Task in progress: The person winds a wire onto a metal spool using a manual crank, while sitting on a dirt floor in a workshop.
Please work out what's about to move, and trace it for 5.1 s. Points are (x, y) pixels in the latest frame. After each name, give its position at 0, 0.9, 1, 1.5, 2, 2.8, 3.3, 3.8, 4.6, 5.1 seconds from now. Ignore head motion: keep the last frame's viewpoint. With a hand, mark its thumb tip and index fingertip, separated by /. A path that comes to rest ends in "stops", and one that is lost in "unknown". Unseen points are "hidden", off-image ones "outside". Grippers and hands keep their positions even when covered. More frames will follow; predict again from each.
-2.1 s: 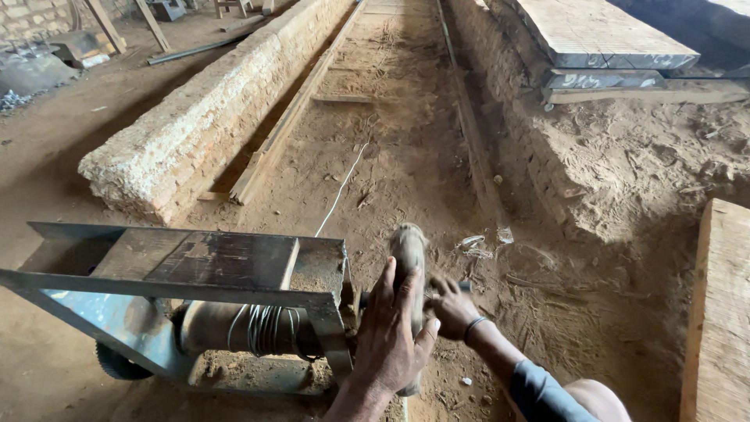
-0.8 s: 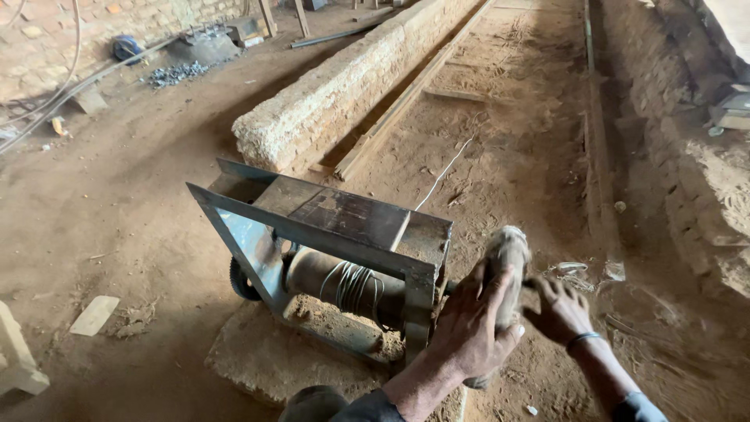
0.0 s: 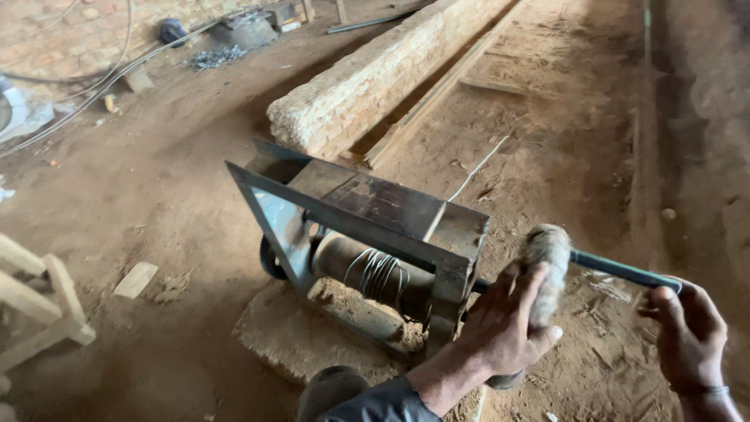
winch crank wheel with dark handle: (533, 302) (549, 307) (554, 305) (540, 304) (514, 314) (513, 308) (512, 316) (518, 314) (509, 314) (520, 315)
left hand: (556, 332)/(539, 260) (568, 345)/(543, 276) (573, 343)/(547, 275) (566, 339)/(548, 265) (553, 336)/(530, 264) (544, 338)/(522, 264) (541, 338)/(520, 265) (538, 339)/(523, 267) (538, 336)/(518, 266) (540, 334)/(525, 271)
right hand: (649, 295)/(651, 288) (569, 382)/(560, 374) (580, 368)/(569, 359) (655, 273)/(646, 266) (554, 368)/(572, 380) (599, 298)/(631, 263) (531, 414)/(547, 410) (621, 326)/(626, 313) (540, 410)/(562, 415) (621, 332)/(628, 309)

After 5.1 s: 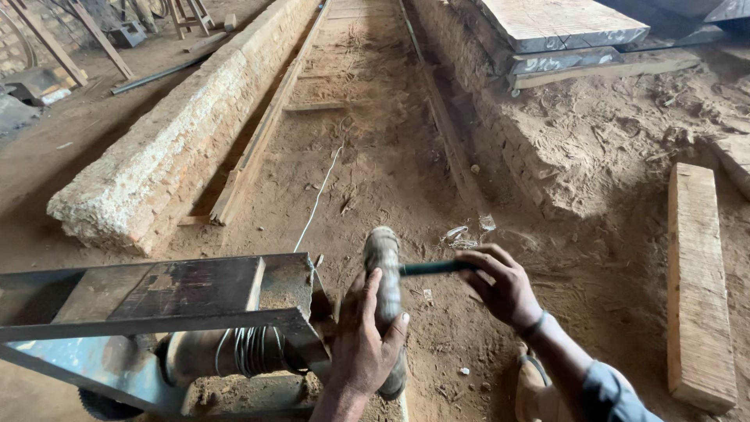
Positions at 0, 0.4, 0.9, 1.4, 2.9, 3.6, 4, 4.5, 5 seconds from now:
left hand: (404, 315)/(371, 269) (411, 317)/(401, 292) (451, 334)/(423, 290) (432, 312)/(423, 279) (422, 302)/(386, 259) (412, 309)/(379, 261) (414, 308)/(381, 260) (410, 304)/(380, 260) (410, 305)/(374, 262)
right hand: (457, 279)/(453, 259) (440, 256)/(446, 227) (447, 375)/(438, 362) (449, 240)/(448, 218) (419, 266)/(422, 225) (418, 349)/(415, 341) (418, 391)/(419, 369) (422, 384)/(411, 352) (422, 298)/(419, 284)

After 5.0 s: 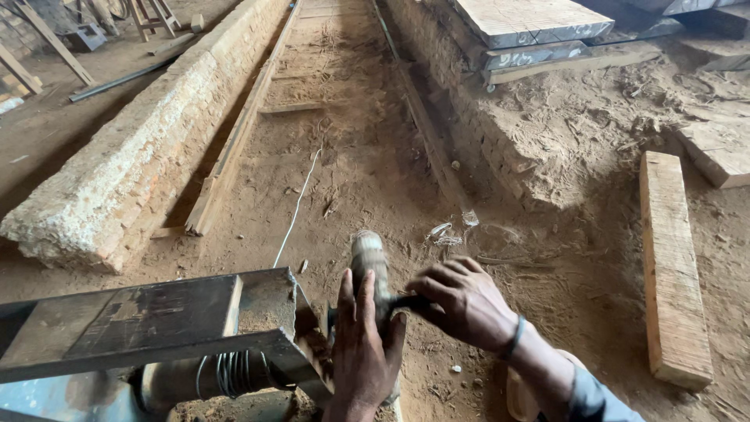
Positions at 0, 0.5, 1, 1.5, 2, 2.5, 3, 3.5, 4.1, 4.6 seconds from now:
right hand: (412, 306)/(409, 292) (392, 296)/(388, 248) (407, 406)/(392, 382) (406, 313)/(411, 292) (425, 293)/(430, 289) (439, 232)/(437, 227) (422, 328)/(442, 346) (472, 246)/(441, 260) (417, 270)/(420, 226) (423, 309)/(438, 346)

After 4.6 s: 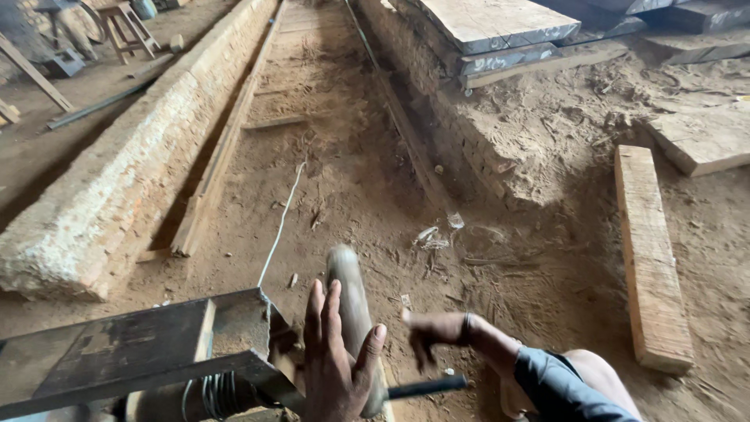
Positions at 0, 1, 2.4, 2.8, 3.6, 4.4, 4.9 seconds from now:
left hand: (378, 327)/(329, 283) (380, 330)/(342, 287) (377, 332)/(339, 284) (381, 326)/(345, 281) (378, 323)/(341, 285) stops
right hand: (407, 315)/(424, 351) (420, 278)/(399, 279) (379, 365)/(373, 356) (386, 367)/(392, 360) (381, 338)/(380, 319) (374, 281)/(374, 269) (388, 325)/(387, 306)

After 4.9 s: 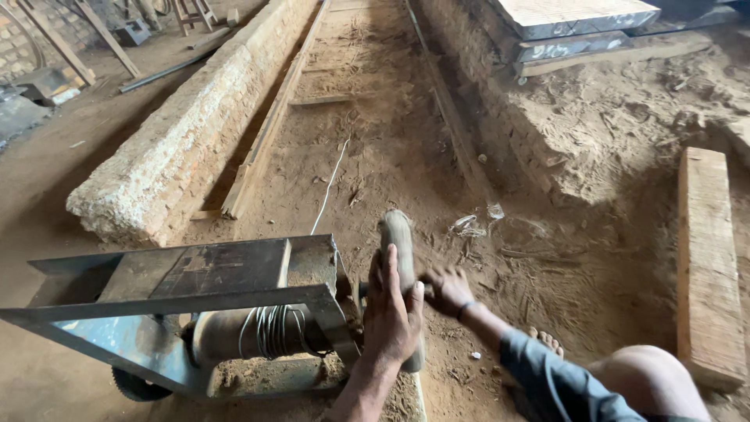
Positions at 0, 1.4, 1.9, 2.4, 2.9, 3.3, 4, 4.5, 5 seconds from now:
winch crank wheel with dark handle: (401, 288) (436, 283) (415, 284) (417, 288) (420, 283) (416, 287) (422, 287) (417, 286) (415, 291)
left hand: (419, 282)/(388, 246) (441, 265)/(406, 237) (433, 263)/(404, 231) stops
right hand: (422, 294)/(422, 276) (464, 273)/(465, 256) (435, 247)/(432, 225) (465, 368)/(465, 350) (446, 227)/(440, 204) (444, 309)/(434, 271) (461, 253)/(457, 236) (445, 264)/(443, 210) (454, 343)/(431, 321)

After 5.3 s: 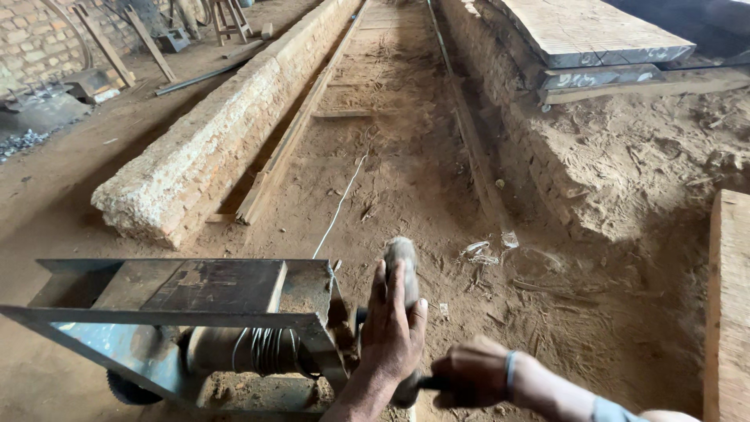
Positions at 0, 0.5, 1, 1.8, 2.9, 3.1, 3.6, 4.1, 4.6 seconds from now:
left hand: (422, 301)/(394, 261) (423, 302)/(393, 262) (426, 305)/(399, 261) (431, 307)/(400, 265) (457, 329)/(428, 272) (459, 334)/(434, 276) stops
right hand: (436, 398)/(435, 385) (435, 271)/(429, 245) (431, 288)/(435, 235) (440, 408)/(434, 384) (433, 283)/(426, 254) (428, 318)/(422, 298) (453, 355)/(448, 348) (440, 267)/(438, 227) (443, 351)/(429, 339)

